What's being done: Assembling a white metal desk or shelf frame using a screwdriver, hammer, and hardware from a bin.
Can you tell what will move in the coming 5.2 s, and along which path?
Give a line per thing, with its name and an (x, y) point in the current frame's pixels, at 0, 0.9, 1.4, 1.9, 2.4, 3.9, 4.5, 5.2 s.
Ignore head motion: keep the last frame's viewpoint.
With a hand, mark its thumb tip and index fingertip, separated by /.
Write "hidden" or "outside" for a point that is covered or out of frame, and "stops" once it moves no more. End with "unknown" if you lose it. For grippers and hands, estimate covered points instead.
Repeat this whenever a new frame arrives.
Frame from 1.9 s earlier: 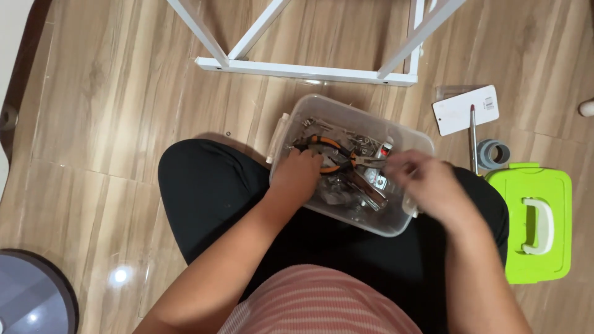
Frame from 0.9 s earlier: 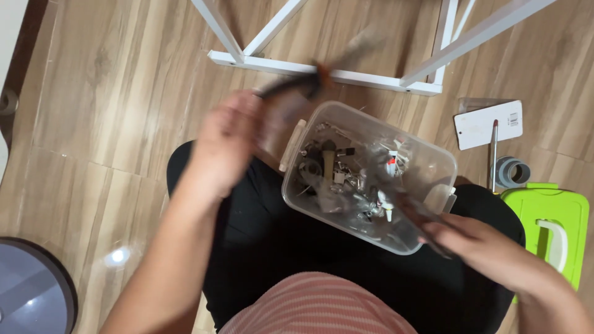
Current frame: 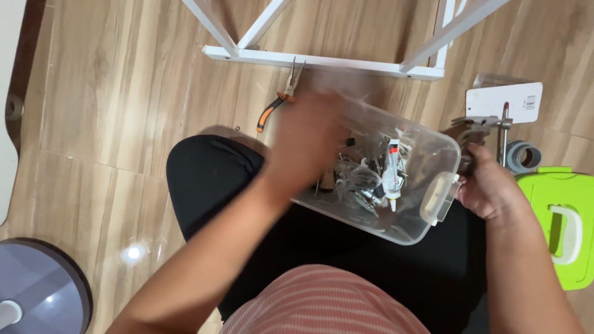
multi-tool claw hammer: (471, 139) (460, 118) stops
clear plastic bag of dark round pads: hidden hidden hidden hidden hidden (338, 104) (310, 83) (300, 80)
white glue tube with red label: (393, 172) (391, 156) (381, 150) (381, 157) stops
left hand: (336, 134)/(341, 108) (328, 128)/(337, 114) (332, 128)/(335, 117) (330, 129)/(335, 116) (332, 129)/(335, 117) (335, 114)/(330, 90) (312, 89)/(301, 71) (301, 83)/(295, 70)
right hand: (469, 143)/(449, 149) (380, 184)/(378, 175) (372, 177)/(378, 167) (347, 192)/(359, 176) (332, 173)/(346, 158) (346, 165)/(345, 148) (333, 177)/(323, 148) (321, 170)/(306, 170)

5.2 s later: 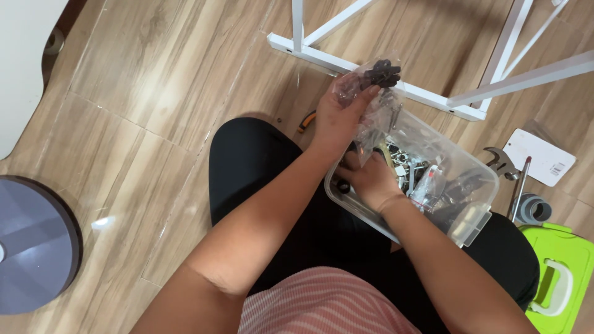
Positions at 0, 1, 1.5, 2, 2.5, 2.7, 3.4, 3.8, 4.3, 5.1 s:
clear plastic bag of dark round pads: (373, 86) (375, 95) (379, 101) (397, 133) hidden hidden hidden hidden hidden hidden
long silver bolt: hidden (420, 208) (427, 208) (428, 199) (439, 204) (444, 206) (469, 218) hidden hidden hidden
small silver screw: hidden (444, 187) (449, 183) (435, 174) (462, 175) (484, 177) (497, 184) (502, 166) (428, 169) hidden
left hand: (375, 89)/(369, 75) (379, 98)/(370, 83) (384, 105)/(379, 89) (384, 154)/(416, 141) (382, 173)/(387, 156) (383, 180)/(394, 162) (380, 175)/(385, 166) (382, 145)/(388, 135) (361, 168)/(361, 163) (360, 171)/(354, 165)
right hand: (351, 177)/(336, 173) (446, 193)/(434, 183) (451, 191)/(441, 178) (439, 178)/(431, 174) (462, 181)/(452, 174) (486, 184)/(478, 175) (497, 190)/(488, 190) (502, 173)/(493, 172) (434, 181)/(430, 172) (402, 184)/(407, 177)

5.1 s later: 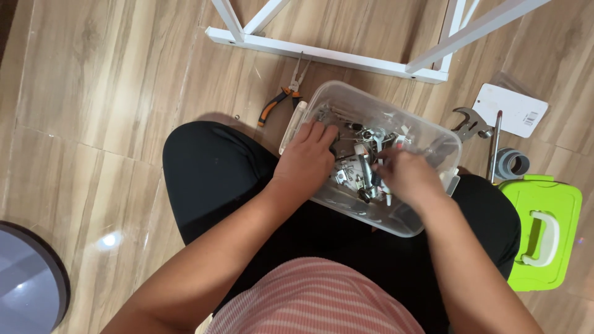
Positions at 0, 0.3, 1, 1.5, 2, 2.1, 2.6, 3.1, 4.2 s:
long screwdriver with black and yellow handle: (493, 164) (493, 164) (493, 164) (504, 171) (536, 164) (573, 169) (469, 232) (486, 233) (550, 210)
silver screw: hidden hidden (390, 156) (393, 134) (392, 126) (395, 122) (412, 141) (416, 138) hidden
left hand: (324, 160)/(320, 155) (325, 160)/(319, 156) (380, 183)/(387, 144) (391, 139)/(396, 128) (383, 120)/(393, 120) (385, 117)/(395, 115) (414, 132)/(422, 126) (421, 137)/(427, 126) (374, 125)/(380, 120)
right hand: (374, 165)/(380, 155) (361, 175)/(382, 155) (396, 160)/(402, 145) (525, 184)/(537, 189) (520, 188)/(536, 183) (551, 203)/(563, 193) (484, 283)/(499, 245) (500, 285)/(508, 246) (522, 238)/(539, 215)

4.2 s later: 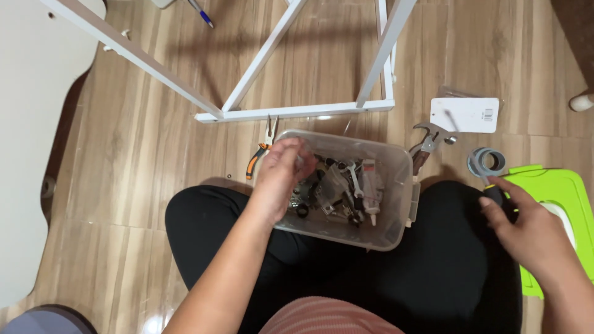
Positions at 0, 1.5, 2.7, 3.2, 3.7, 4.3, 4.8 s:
long screwdriver with black and yellow handle: (481, 173) (453, 167) stops
clear plastic bag with small hardware: hidden (331, 166) (303, 177) (296, 189) (287, 186) (287, 185) (287, 178)
left hand: (297, 147)/(304, 143) (320, 208)/(308, 205) (302, 197)/(304, 171) (308, 198)/(303, 163) (303, 191)/(299, 165) (302, 191)/(298, 164) (296, 190)/(294, 162)
right hand: (478, 207)/(488, 183) (374, 167)/(366, 159) (378, 183)/(376, 168) (366, 194)/(361, 186) (356, 198)/(349, 179) (355, 189)/(349, 169) (365, 180)/(364, 168)

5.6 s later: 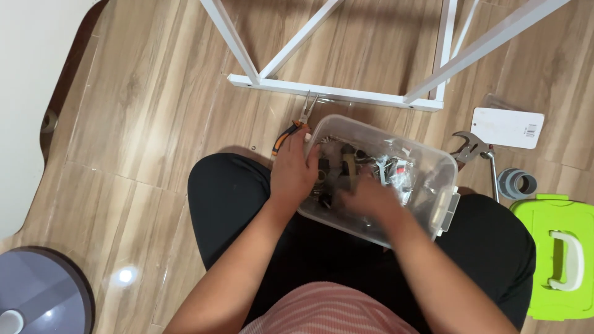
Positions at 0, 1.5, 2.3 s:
left hand: (318, 148)/(308, 130) (337, 178)/(347, 159) (351, 150)/(349, 149)
right hand: (342, 195)/(372, 168) (362, 159)/(361, 151) (404, 177)/(398, 166)

